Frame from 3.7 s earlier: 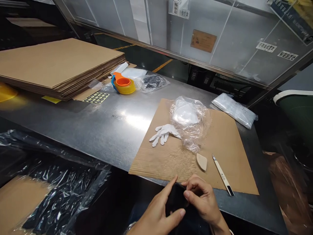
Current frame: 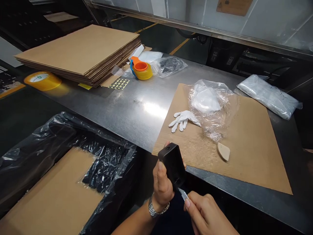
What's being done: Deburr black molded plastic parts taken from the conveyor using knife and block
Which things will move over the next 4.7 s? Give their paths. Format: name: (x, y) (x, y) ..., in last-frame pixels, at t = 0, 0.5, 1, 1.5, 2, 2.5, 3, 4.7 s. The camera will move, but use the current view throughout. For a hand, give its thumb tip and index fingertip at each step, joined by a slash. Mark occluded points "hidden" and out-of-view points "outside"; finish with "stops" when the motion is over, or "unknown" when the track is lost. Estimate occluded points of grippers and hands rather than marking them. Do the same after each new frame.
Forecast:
black rectangular plastic part: hidden (170, 164) (163, 166) (162, 170) (171, 167) (175, 166) (174, 168) (178, 167)
cream-handled deburring knife: (192, 208) (194, 206) (190, 210) (190, 212) (206, 201) (217, 206) (217, 208) (204, 222)
right hand: (184, 199)/(193, 219) (185, 198)/(185, 218) (191, 203)/(186, 192) (194, 204)/(186, 193) (204, 199)/(194, 180) (202, 199)/(199, 182) (200, 200)/(198, 185) (194, 198)/(189, 224)

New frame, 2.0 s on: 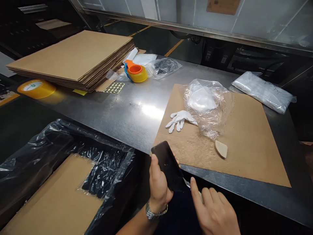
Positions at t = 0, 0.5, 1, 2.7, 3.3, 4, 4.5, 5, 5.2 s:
black rectangular plastic part: (168, 167) (172, 166) (171, 168) (175, 167) (184, 172) (195, 197) (194, 196) (193, 197) (190, 195)
cream-handled deburring knife: (203, 199) (214, 203) (214, 206) (203, 220) (243, 163) (245, 165) stops
left hand: (154, 153)/(169, 149) (161, 150)/(177, 153) (159, 153)/(168, 142) (166, 150)/(178, 145) (180, 154)/(194, 164) (193, 168)/(207, 191) (192, 169)/(208, 189) (189, 173)/(200, 181) (187, 169)/(196, 175)
right hand: (202, 197)/(192, 179) (200, 197)/(197, 180) (198, 198)/(196, 184) (192, 197)/(189, 223) (235, 160)/(236, 153) (196, 181)/(192, 170) (205, 172)/(202, 158) (204, 172)/(201, 184) (194, 195)/(193, 169)

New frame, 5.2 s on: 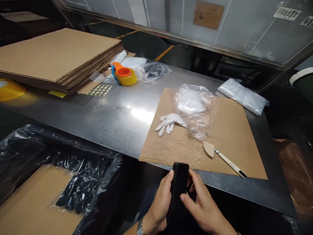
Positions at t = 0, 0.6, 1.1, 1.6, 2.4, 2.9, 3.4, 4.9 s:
black rectangular plastic part: (179, 195) (177, 180) (192, 170) (197, 174) (195, 186) stops
left hand: (175, 170)/(184, 175) (172, 161)/(186, 174) (189, 169)/(190, 153) (194, 182)/(196, 171) (197, 199)/(191, 206) (197, 200)/(190, 207) (197, 198)/(192, 207) (195, 210)/(192, 217)
right hand: (183, 194)/(182, 169) (190, 191)/(186, 169) (196, 157)/(191, 149) (198, 157)/(195, 155) (190, 166)/(188, 161) (188, 168)/(187, 161) (188, 168)/(187, 163) (189, 169)/(188, 160)

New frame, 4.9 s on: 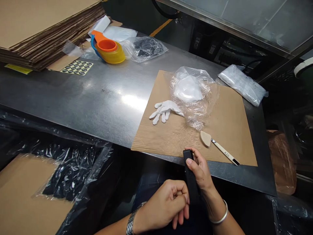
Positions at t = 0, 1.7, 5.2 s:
black rectangular plastic part: (191, 178) (197, 169) (199, 172)
left hand: (191, 198)/(188, 205) (192, 176)/(190, 184) (193, 178)/(197, 181)
right hand: (186, 159)/(185, 150) (202, 153)/(201, 144) unknown

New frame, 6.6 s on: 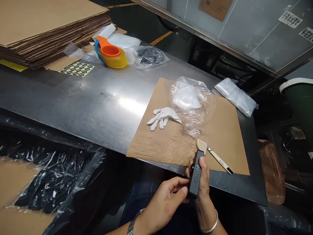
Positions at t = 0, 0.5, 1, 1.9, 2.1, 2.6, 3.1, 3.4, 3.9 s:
black rectangular plastic part: (196, 174) (196, 172) (196, 171) (190, 169) (189, 169) (190, 167) (189, 168) (189, 168) (192, 169)
left hand: (192, 188)/(196, 185) (188, 192)/(189, 174) (187, 190)/(189, 174) (184, 189)/(186, 172) (182, 191)/(182, 168) (183, 189)/(181, 170) (183, 191)/(178, 177) (182, 193)/(177, 179) (179, 195)/(184, 188)
right hand: (201, 157)/(196, 156) (207, 164)/(203, 155) (205, 162)/(202, 155) (194, 153)/(196, 148) (194, 152)/(195, 147) (192, 151)/(194, 146) (191, 151)/(192, 146) (191, 152)/(192, 147) (198, 152)/(191, 148)

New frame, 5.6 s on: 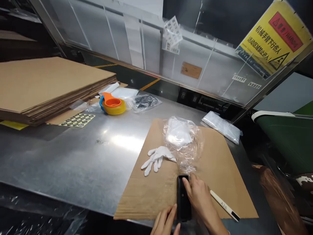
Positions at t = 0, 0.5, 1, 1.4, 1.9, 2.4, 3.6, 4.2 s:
black rectangular plastic part: (184, 198) (183, 189) (183, 189) (183, 189) (183, 189) (183, 189) (169, 221) (163, 203)
small clear plastic bag: hidden (183, 145) (183, 163) (173, 190) (181, 214) (175, 216) (162, 185) (160, 201)
right hand: (185, 176)/(186, 177) (183, 147)/(184, 144) (189, 155)/(188, 160) (176, 212)/(177, 212) (183, 211)/(189, 217) (177, 216)/(186, 220) (173, 219)/outside (175, 203)/(174, 203)

